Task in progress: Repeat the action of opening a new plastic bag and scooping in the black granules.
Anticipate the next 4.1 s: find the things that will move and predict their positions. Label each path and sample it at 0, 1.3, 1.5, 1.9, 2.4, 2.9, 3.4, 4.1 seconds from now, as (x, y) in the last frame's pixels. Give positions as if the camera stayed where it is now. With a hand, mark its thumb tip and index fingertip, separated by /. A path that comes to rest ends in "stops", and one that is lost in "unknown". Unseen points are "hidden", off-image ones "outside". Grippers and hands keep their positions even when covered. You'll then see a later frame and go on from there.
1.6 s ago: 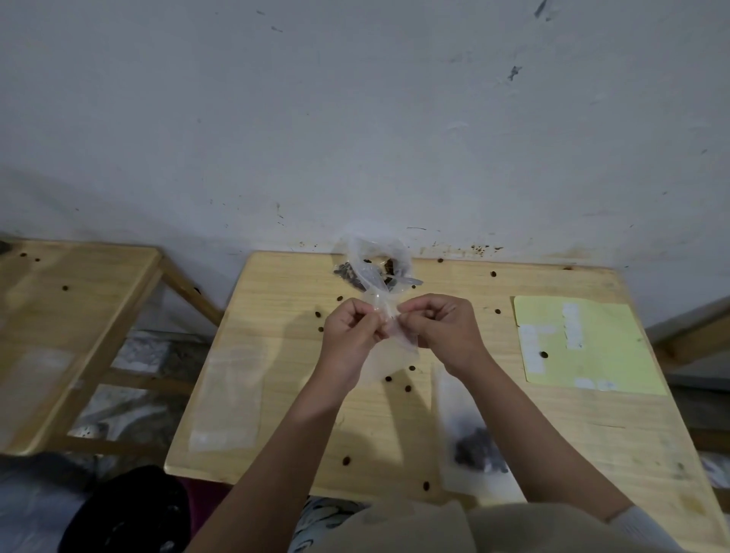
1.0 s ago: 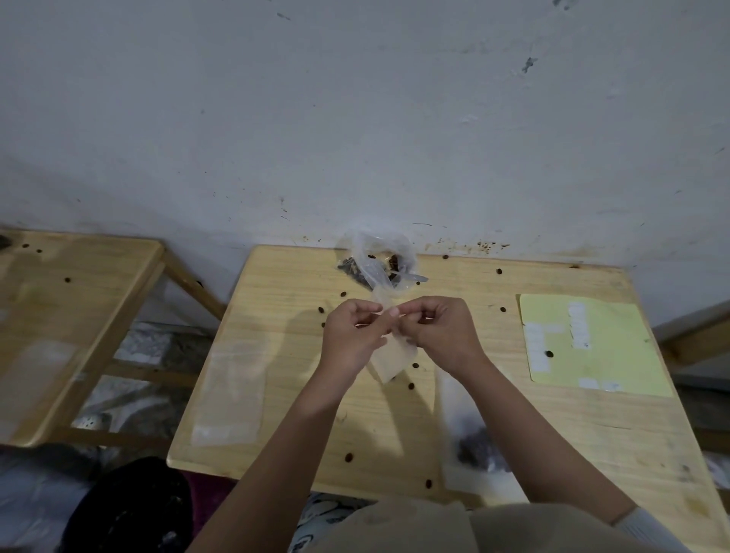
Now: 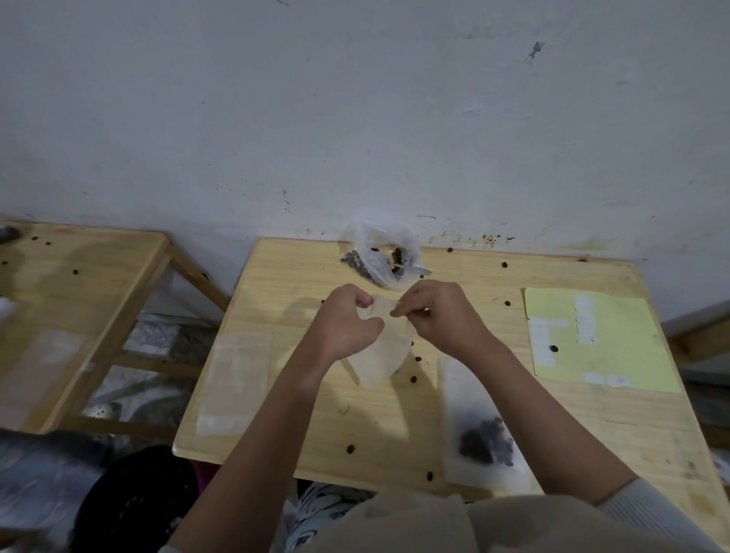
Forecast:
translucent zip pouch: (381, 340) (371, 318) (357, 307) (338, 299) (333, 295) (349, 285) (368, 274) (363, 273)
metal spoon: (414, 270) (414, 270) (414, 270) (414, 270) (414, 270) (414, 270) (404, 253) (413, 248)
left hand: (378, 316)/(371, 298) (387, 352)/(348, 289) (361, 351)/(329, 274) (343, 347)/(317, 273) (353, 331)/(334, 258) (366, 309)/(344, 258) (379, 301)/(376, 248) (372, 302)/(369, 246)
right hand: (409, 310)/(392, 311) (394, 313)/(399, 300) (383, 303)/(389, 290) (357, 292)/(367, 277) (338, 296)/(349, 281) (422, 265)/(438, 276) (406, 243)/(406, 237) (417, 239)/(409, 239)

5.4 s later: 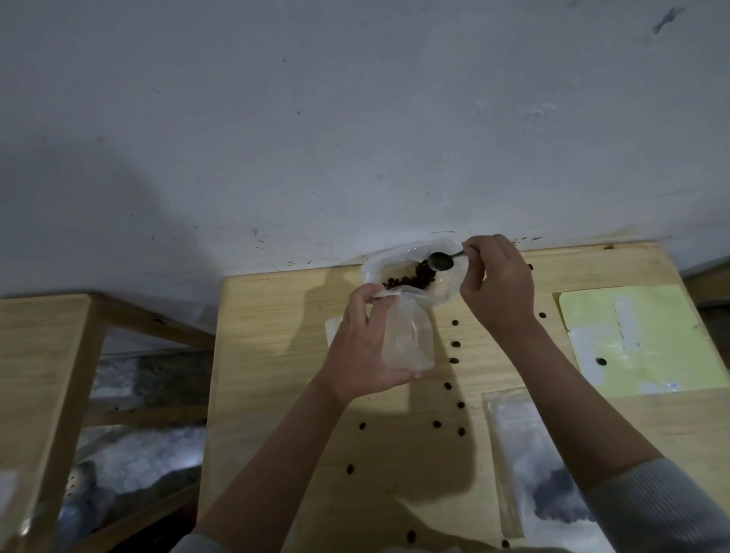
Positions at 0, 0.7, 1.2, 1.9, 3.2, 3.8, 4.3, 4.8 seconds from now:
translucent zip pouch: (400, 334) (398, 332) (396, 331) (390, 331) (371, 343) (381, 335) stops
metal spoon: (454, 255) (425, 279) (434, 290) (433, 291) (429, 284) (415, 298) (438, 288) (436, 320)
left hand: (425, 375)/(393, 295) (422, 373)/(391, 292) (419, 375)/(389, 294) (413, 374)/(384, 289) (404, 372)/(358, 306) (408, 363)/(374, 297) (406, 367)/(368, 296) (408, 358)/(355, 290)
right hand: (479, 248)/(470, 249) (456, 275)/(451, 272) (464, 296)/(457, 294) (462, 293)/(453, 292) (458, 288)/(456, 281) (429, 293)/(421, 295) (483, 295)/(476, 293) (485, 316)/(477, 312)

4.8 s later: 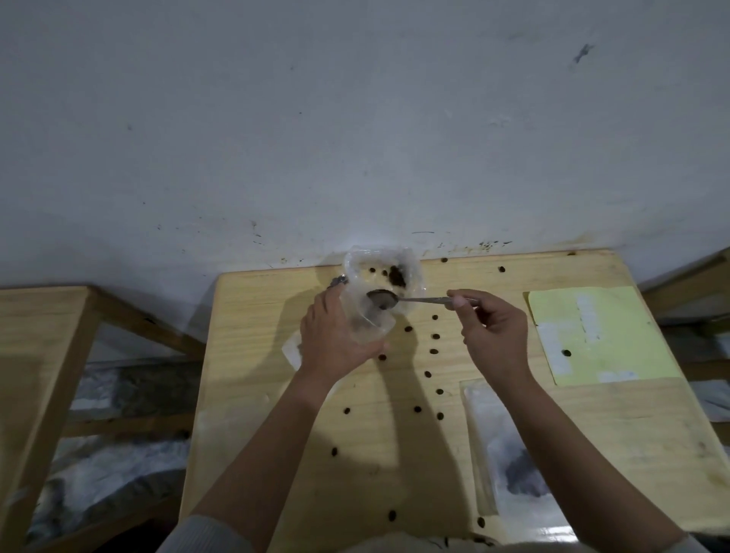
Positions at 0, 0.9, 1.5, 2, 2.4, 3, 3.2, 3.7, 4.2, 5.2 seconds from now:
translucent zip pouch: (362, 322) (358, 322) (357, 319) (353, 322) (362, 321) (342, 323) (343, 320) (369, 333) (453, 410) (584, 474)
metal spoon: (415, 300) (386, 285) (399, 286) (424, 284) (417, 304) (412, 292) (411, 289) (420, 295) stops
left hand: (391, 342)/(343, 281) (379, 344)/(348, 291) (379, 343)/(347, 286) (377, 345)/(337, 290) (385, 344)/(338, 288) (377, 344)/(319, 292) (379, 339)/(318, 288) (422, 360)/(335, 284) (418, 357)/(422, 369) (577, 433)/(576, 430)
right hand: (458, 298)/(450, 293) (407, 284)/(403, 280) (422, 287)/(417, 288) (465, 292)/(458, 289) (461, 303)/(453, 302) (436, 290)/(428, 291) (431, 286)/(447, 283) (401, 332)/(402, 329) (498, 360)/(498, 376) (605, 430)/(605, 436)

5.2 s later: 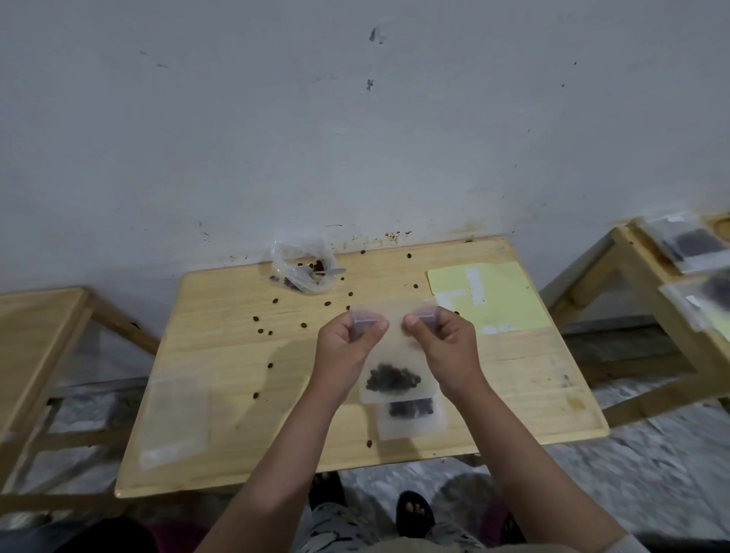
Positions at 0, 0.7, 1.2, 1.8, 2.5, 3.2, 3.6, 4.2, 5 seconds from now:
translucent zip pouch: (394, 353) (404, 372) (407, 385) stops
translucent zip pouch: (176, 417) (176, 417) (176, 417) (176, 417) (176, 417) (203, 411) (214, 373) (298, 321) (314, 298)
left hand: (383, 322)/(384, 320) (393, 333)/(393, 333) (382, 385)/(382, 390) (396, 392)/(382, 372) (189, 397)/(181, 390) (166, 404)/(163, 386) (170, 356)/(168, 337) (271, 300)/(270, 290) (310, 284)/(309, 282)
right hand: (406, 320)/(404, 323) (416, 333)/(415, 335) (430, 339)/(430, 340) (414, 379)/(420, 357) (241, 371)/(243, 359) (200, 380)/(207, 362) (223, 348)/(223, 327) (311, 299)/(310, 297) (314, 296)/(317, 289)

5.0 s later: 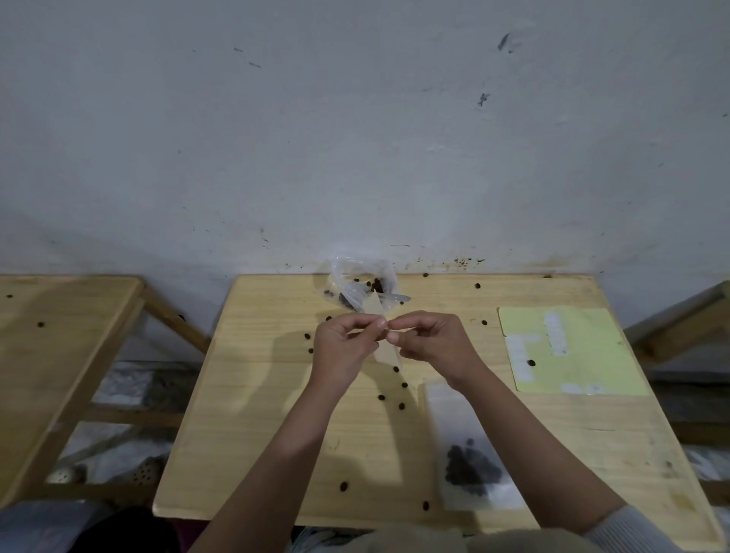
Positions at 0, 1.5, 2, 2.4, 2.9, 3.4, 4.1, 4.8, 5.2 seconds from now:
translucent zip pouch: (381, 333) (383, 339) (381, 347) (380, 330) (381, 335) (372, 345) (328, 322) (350, 297) (352, 299)
metal spoon: (392, 296) (392, 296) (392, 296) hidden hidden hidden (390, 296) (379, 275) (390, 273)
left hand: (383, 322)/(384, 321) (373, 321)/(369, 312) (372, 328)/(380, 309) (415, 365)/(371, 283) (405, 368)/(371, 296) (391, 384)/(346, 314) (351, 340)/(323, 291) (366, 318)/(361, 272) (370, 316)/(352, 274)
right hand: (387, 338)/(389, 327) (385, 326)/(380, 321) (402, 324)/(385, 321) (400, 318)/(390, 318) (394, 325)/(395, 315) (378, 337)/(389, 319) (403, 295)/(414, 301) (389, 272)/(389, 269) (397, 280)/(395, 272)

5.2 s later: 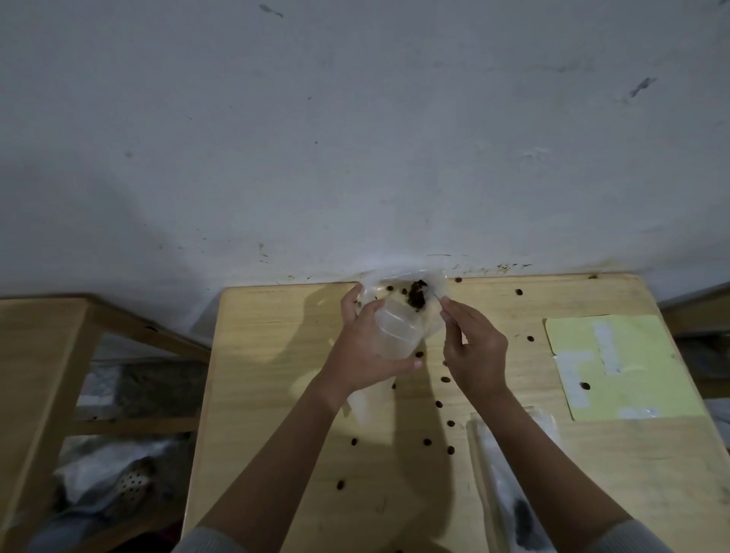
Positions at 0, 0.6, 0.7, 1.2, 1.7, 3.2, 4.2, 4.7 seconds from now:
translucent zip pouch: (392, 337) (404, 349) (405, 348) (412, 348) (408, 348) (395, 356) (390, 358) (389, 349)
metal spoon: (436, 299) (448, 294) (446, 294) (457, 293) (446, 309) (454, 312) (449, 308) (428, 311)
left hand: (422, 363)/(385, 299) (436, 377)/(399, 305) (436, 377)/(399, 305) (440, 379)/(407, 306) (435, 381)/(405, 310) (425, 392)/(391, 314) (419, 387)/(379, 314) (419, 379)/(382, 312)
right hand: (449, 313)/(444, 301) (463, 294)/(457, 287) (466, 287)/(459, 284) (472, 286)/(465, 284) (469, 306)/(468, 300) (495, 319)/(492, 318) (475, 314)/(477, 305) (444, 317)/(446, 309)

